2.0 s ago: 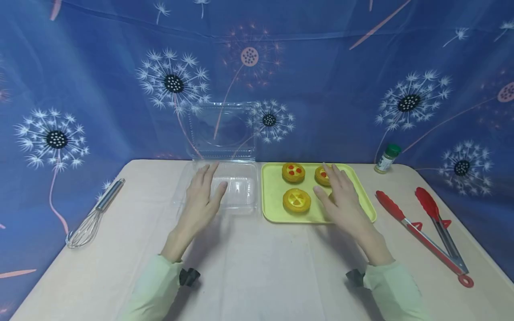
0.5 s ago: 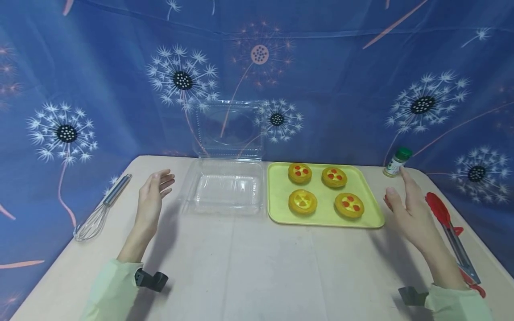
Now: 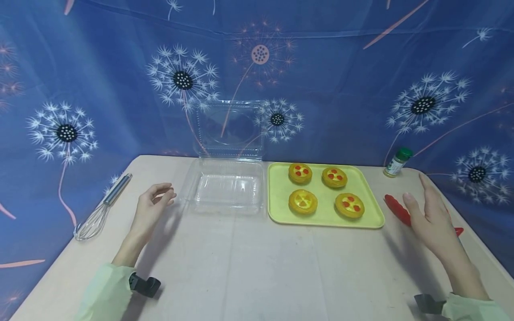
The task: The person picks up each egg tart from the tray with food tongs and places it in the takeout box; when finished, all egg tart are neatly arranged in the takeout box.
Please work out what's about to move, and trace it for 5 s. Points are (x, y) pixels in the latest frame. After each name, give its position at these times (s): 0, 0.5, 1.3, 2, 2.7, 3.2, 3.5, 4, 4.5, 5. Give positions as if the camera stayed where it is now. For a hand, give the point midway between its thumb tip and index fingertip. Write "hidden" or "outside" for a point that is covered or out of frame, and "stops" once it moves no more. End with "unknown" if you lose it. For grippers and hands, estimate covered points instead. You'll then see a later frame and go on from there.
red and steel food tongs: (430, 227) (430, 227) (430, 227) (444, 237) (447, 238) (446, 228) (438, 210) (399, 193) (383, 189) (380, 188)
left hand: (174, 188) (178, 193) (184, 195) stops
right hand: (422, 185) (430, 192) (443, 207) (459, 250) (450, 252) (450, 234) (447, 213) (403, 205) (390, 203) (383, 200)

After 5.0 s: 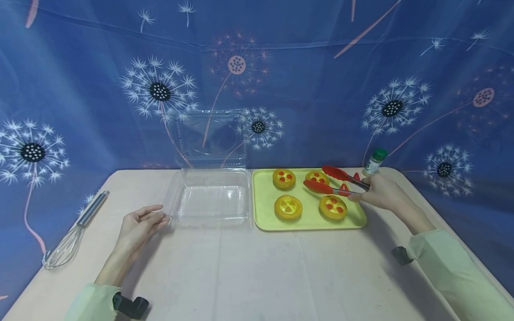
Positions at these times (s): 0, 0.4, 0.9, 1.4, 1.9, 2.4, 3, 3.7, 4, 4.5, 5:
red and steel food tongs: (353, 189) (349, 188) (352, 188) (355, 183) (344, 184) (319, 186) (282, 191) (238, 198) (229, 200) (223, 200) (217, 202)
egg tart with red topping: (317, 180) (317, 180) (317, 181) (319, 172) (305, 172) (280, 175) (243, 182) (204, 196) (195, 199) (191, 203) (188, 206)
right hand: (363, 199) (359, 198) (359, 200) (362, 190) (351, 187) (328, 191) (291, 195) (246, 210) (238, 211) (232, 211) (227, 213)

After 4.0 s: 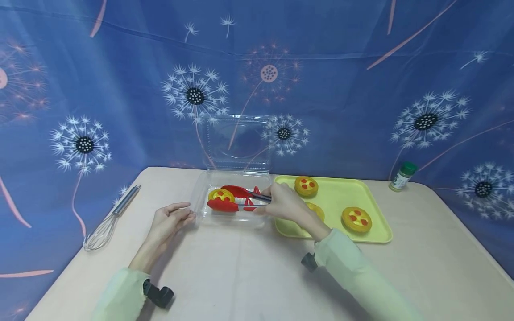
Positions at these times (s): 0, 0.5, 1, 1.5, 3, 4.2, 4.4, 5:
red and steel food tongs: (254, 202) (248, 202) (242, 203) (243, 202) (327, 192) (401, 223) (402, 227) (398, 232)
right hand: (262, 213) (256, 213) (251, 214) (254, 214) (339, 197) (415, 229) (416, 234) (412, 238)

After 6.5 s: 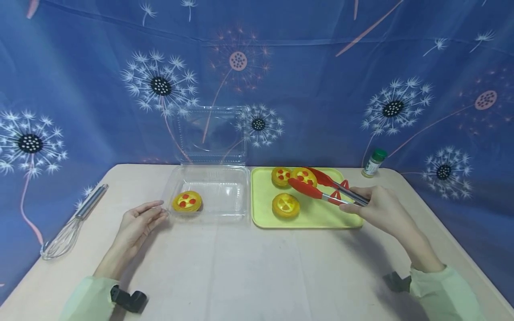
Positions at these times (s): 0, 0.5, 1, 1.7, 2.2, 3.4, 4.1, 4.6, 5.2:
red and steel food tongs: (341, 194) (315, 191) (281, 191) (251, 191) (243, 191) (244, 190) (258, 184) (288, 179) (315, 182)
egg tart with red topping: (304, 178) (279, 176) (246, 179) (219, 185) (213, 187) stops
right hand: (350, 199) (325, 196) (289, 196) (256, 199) (249, 200) (251, 201) (265, 190) (296, 185) (323, 187)

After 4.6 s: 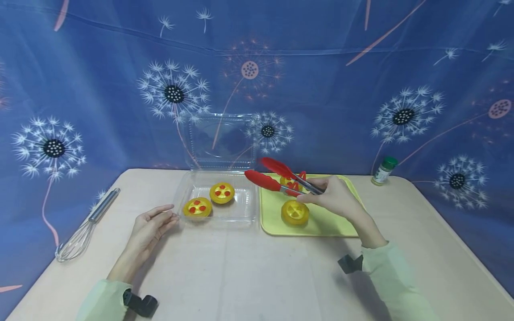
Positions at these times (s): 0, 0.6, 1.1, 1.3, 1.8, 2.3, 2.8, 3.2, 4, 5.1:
red and steel food tongs: (297, 185) (324, 188) (325, 192) (323, 193) (320, 193) (321, 193) (318, 189) (300, 195) (269, 197) (259, 195)
egg tart with red topping: (290, 184) (290, 184) (290, 184) (290, 184) (291, 182) (291, 181) (282, 176) (262, 182) (235, 196) (231, 197)
right hand: (306, 191) (333, 193) (332, 200) (330, 200) (328, 196) (329, 196) (327, 195) (309, 198) (278, 206) (269, 204)

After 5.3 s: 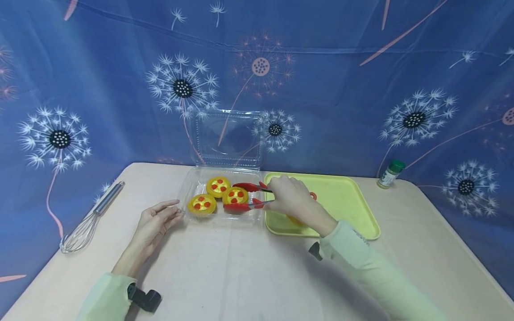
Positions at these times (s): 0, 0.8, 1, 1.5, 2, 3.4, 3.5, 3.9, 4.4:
red and steel food tongs: (263, 196) (269, 193) (268, 193) (270, 191) (300, 186) (340, 222) (340, 222) (340, 223) (337, 215)
egg tart with yellow topping: (295, 219) (295, 219) (295, 219) (295, 219) (295, 219) (295, 219) (306, 210) (306, 210) (300, 202)
right hand: (272, 206) (279, 202) (278, 203) (276, 199) (308, 190) (351, 227) (351, 227) (350, 226) (347, 219)

